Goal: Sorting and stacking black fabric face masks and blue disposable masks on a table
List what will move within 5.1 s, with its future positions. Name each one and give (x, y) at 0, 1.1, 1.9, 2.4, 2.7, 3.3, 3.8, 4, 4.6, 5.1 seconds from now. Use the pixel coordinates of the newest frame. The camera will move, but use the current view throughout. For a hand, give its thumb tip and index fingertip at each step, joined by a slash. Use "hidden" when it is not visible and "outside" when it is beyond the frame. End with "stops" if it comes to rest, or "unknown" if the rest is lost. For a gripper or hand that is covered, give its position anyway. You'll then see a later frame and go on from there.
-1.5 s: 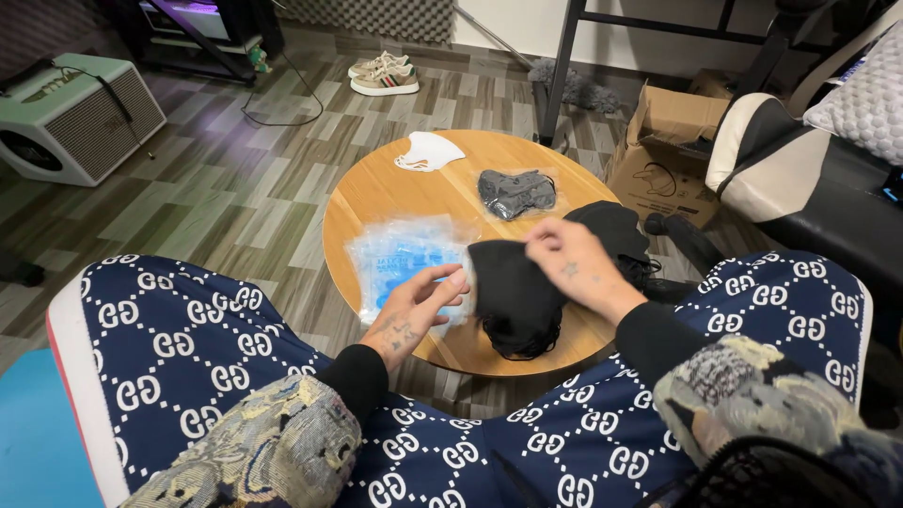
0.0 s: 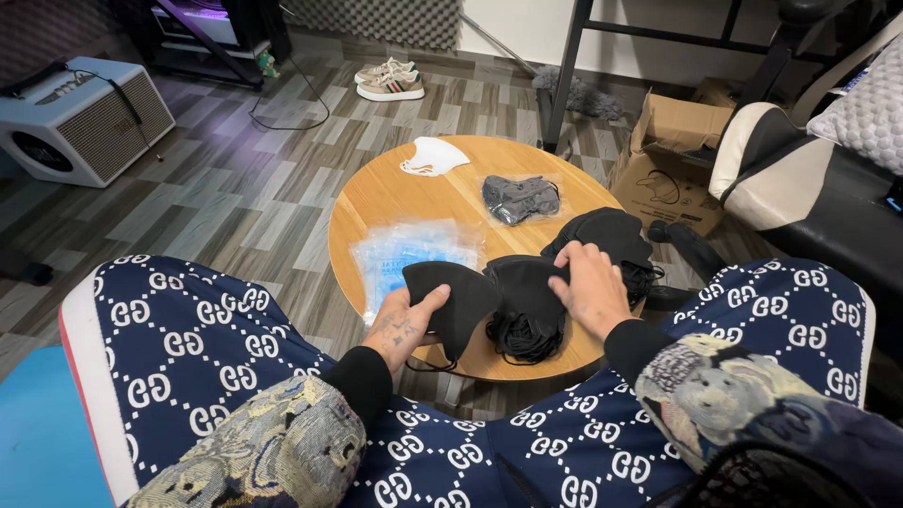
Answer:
black fabric mask bunch: (451, 301) (458, 299) (476, 306) (448, 302) (447, 300) (448, 300) (447, 296) (435, 286) (462, 303) (475, 306)
black fabric mask: (526, 286) (470, 303) hidden hidden hidden hidden hidden hidden hidden hidden
black fabric mask: hidden hidden hidden hidden (524, 285) (524, 285) (545, 295) (485, 309) (473, 304) hidden
left hand: (454, 281)/(451, 289) (436, 244)/(445, 281) (434, 257)/(445, 260) (446, 288)/(446, 300) (443, 289)/(445, 296) (441, 289)/(444, 295) (441, 285)/(443, 290) (447, 285)/(452, 297) (453, 259)/(466, 292) (445, 265)/(453, 284)
right hand: (552, 283)/(561, 265) (495, 281)/(497, 279) (498, 276)/(486, 291) (508, 272)/(505, 269) (540, 301)/(549, 264) (554, 275)/(559, 265) (571, 269)/(561, 258) (506, 283)/(500, 279) (493, 284)/(497, 276) (497, 275)/(487, 281)

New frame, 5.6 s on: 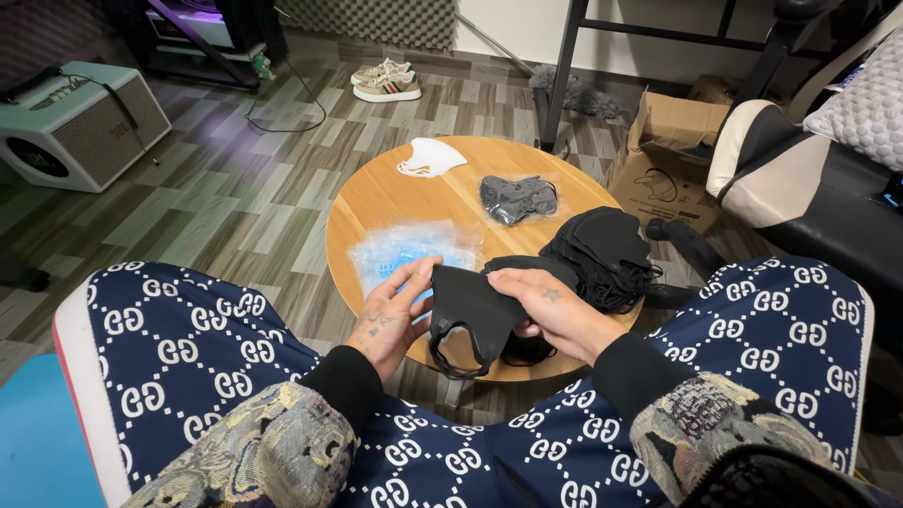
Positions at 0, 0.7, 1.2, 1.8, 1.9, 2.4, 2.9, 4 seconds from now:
black fabric mask bunch: (473, 308) (458, 302) (441, 300) (443, 297) (443, 294) (440, 289) (461, 303) (465, 303)
black fabric mask: hidden hidden (517, 283) (543, 271) (558, 267) (470, 316) (471, 305) hidden
left hand: (428, 265)/(439, 260) (454, 291)/(450, 306) (435, 287)/(431, 296) (436, 286)/(441, 295) (437, 284)/(440, 293) (451, 288)/(458, 297) (454, 265)/(474, 293) (420, 256)/(435, 253)
right hand: (491, 280)/(474, 286) (488, 272)/(483, 275) (524, 302)/(534, 258) (556, 243)/(555, 238) (568, 240)/(564, 236) (480, 285)/(479, 282) (479, 276)/(483, 267) (491, 270)/(476, 281)

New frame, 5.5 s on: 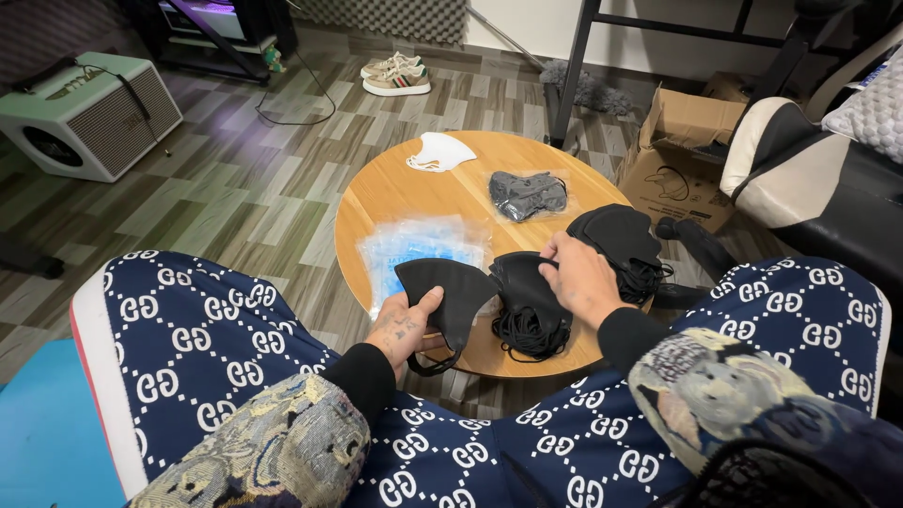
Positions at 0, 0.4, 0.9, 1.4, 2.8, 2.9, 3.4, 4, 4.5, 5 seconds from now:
black fabric mask bunch: (447, 295) (448, 294) (454, 295) (467, 301) (473, 298) (470, 302) (456, 296) (454, 295) (449, 291) (441, 278)
black fabric mask: (525, 281) (559, 293) (473, 308) (479, 304) hidden hidden hidden hidden hidden hidden
black fabric mask: hidden hidden hidden hidden hidden hidden (524, 282) (524, 282) (562, 256) (486, 321)
left hand: (444, 287)/(442, 299) (442, 284)/(445, 296) (470, 292)/(471, 308) (463, 269)/(479, 296) (462, 264)/(470, 278) (478, 283)/(482, 303) (453, 285)/(450, 302) (455, 284)/(453, 298) (446, 278)/(446, 289) (466, 281)/(465, 292)
right hand: (544, 271)/(549, 258) (565, 255)/(557, 255) (482, 279)/(486, 273) (485, 275)/(490, 263) (485, 264)/(478, 275) (482, 268)/(477, 277) (530, 295)/(536, 260) (543, 276)/(549, 258) (570, 229)/(567, 218) (485, 282)/(475, 281)

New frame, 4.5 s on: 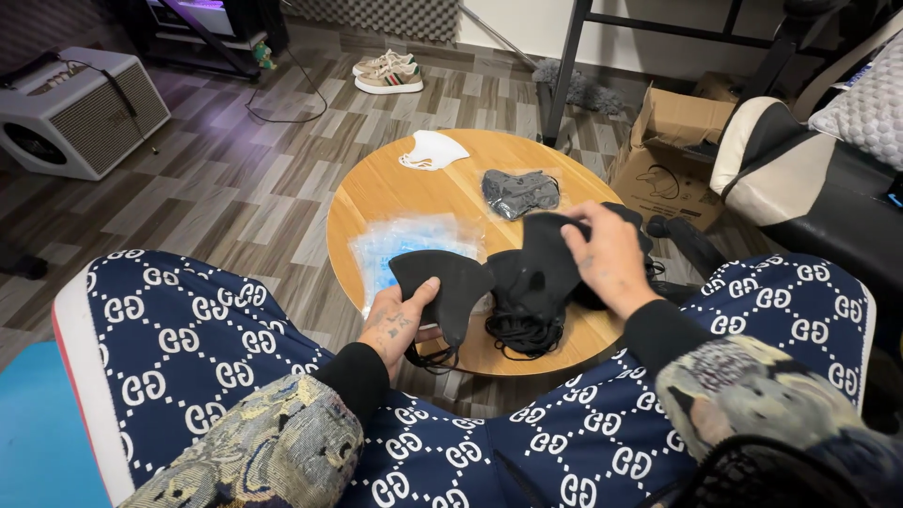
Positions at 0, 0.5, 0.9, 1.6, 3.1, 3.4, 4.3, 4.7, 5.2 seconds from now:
black fabric mask bunch: (443, 288) (435, 275) (453, 291) (467, 300) (444, 293) (448, 295) (447, 290) (441, 283) (456, 296)
black fabric mask: (556, 253) (480, 318) (467, 301) hidden hidden hidden hidden hidden hidden
black fabric mask: hidden hidden hidden hidden (513, 278) (513, 278) (550, 268) (509, 318) (467, 303)
left hand: (440, 275)/(440, 286) (460, 278)/(459, 289) (464, 276)/(470, 294) (447, 257)/(455, 277) (441, 279)/(437, 293) (444, 284)/(437, 294) (441, 280)/(440, 287) (443, 278)/(448, 286) (466, 279)/(471, 294)
right hand: (564, 226)/(561, 214) (480, 280)/(470, 278) (475, 269)/(480, 262) (480, 263)/(474, 271) (515, 285)/(519, 264) (521, 301)/(533, 255) (567, 239)/(563, 237) (510, 279)/(502, 285) (481, 276)/(486, 271)

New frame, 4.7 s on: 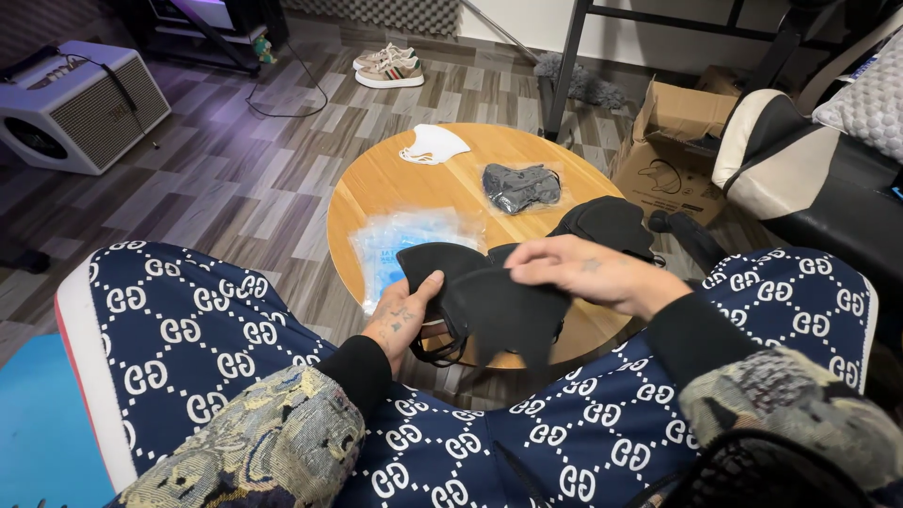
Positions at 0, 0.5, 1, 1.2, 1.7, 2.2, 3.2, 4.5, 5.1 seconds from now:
black fabric mask bunch: (442, 275) (457, 288) (463, 290) (463, 288) (469, 292) (470, 284) (446, 284) (447, 283) (435, 273)
black fabric mask: (509, 309) (468, 295) (470, 293) hidden hidden hidden hidden hidden hidden
black fabric mask: hidden hidden hidden hidden hidden hidden (514, 268) (550, 239) (504, 293)
left hand: (444, 270)/(449, 279) (466, 270)/(472, 286) (446, 248)/(459, 283) (453, 259)/(463, 285) (424, 248)/(437, 240) (433, 236)/(450, 243) (447, 275)/(440, 285) (448, 275)/(442, 286) (450, 268)/(450, 281)
right hand: (511, 271)/(503, 277) (482, 269)/(487, 263) (490, 265)/(494, 260) (487, 256)/(490, 263) (495, 258)/(482, 277) (493, 254)/(481, 267) (523, 291)/(531, 241) (563, 218)/(563, 208) (503, 262)/(491, 257)

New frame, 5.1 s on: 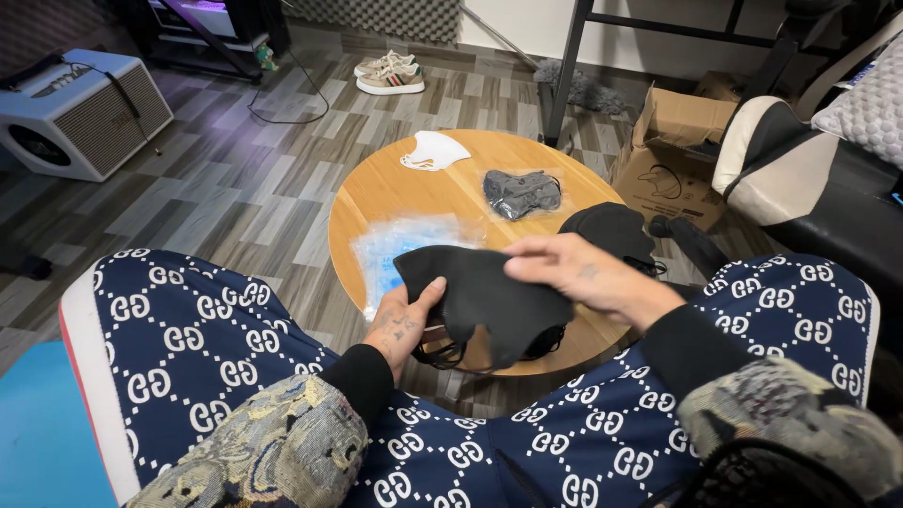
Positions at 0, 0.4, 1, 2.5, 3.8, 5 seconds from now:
black fabric mask bunch: (436, 279) (452, 291) (464, 295) (451, 284) (451, 280) (456, 287)
black fabric mask: (505, 299) (468, 303) (471, 300) hidden hidden hidden
black fabric mask: hidden hidden hidden (521, 284) (540, 260) (471, 295)
left hand: (451, 274)/(451, 287) (464, 278)/(470, 291) (458, 263)/(469, 294) (450, 276)/(445, 292) (448, 273)/(445, 283) (454, 262)/(465, 283)
right hand: (504, 268)/(492, 263) (471, 279)/(481, 266) (478, 265)/(482, 246) (500, 252)/(501, 261) (560, 230)/(555, 224) (483, 273)/(489, 263)

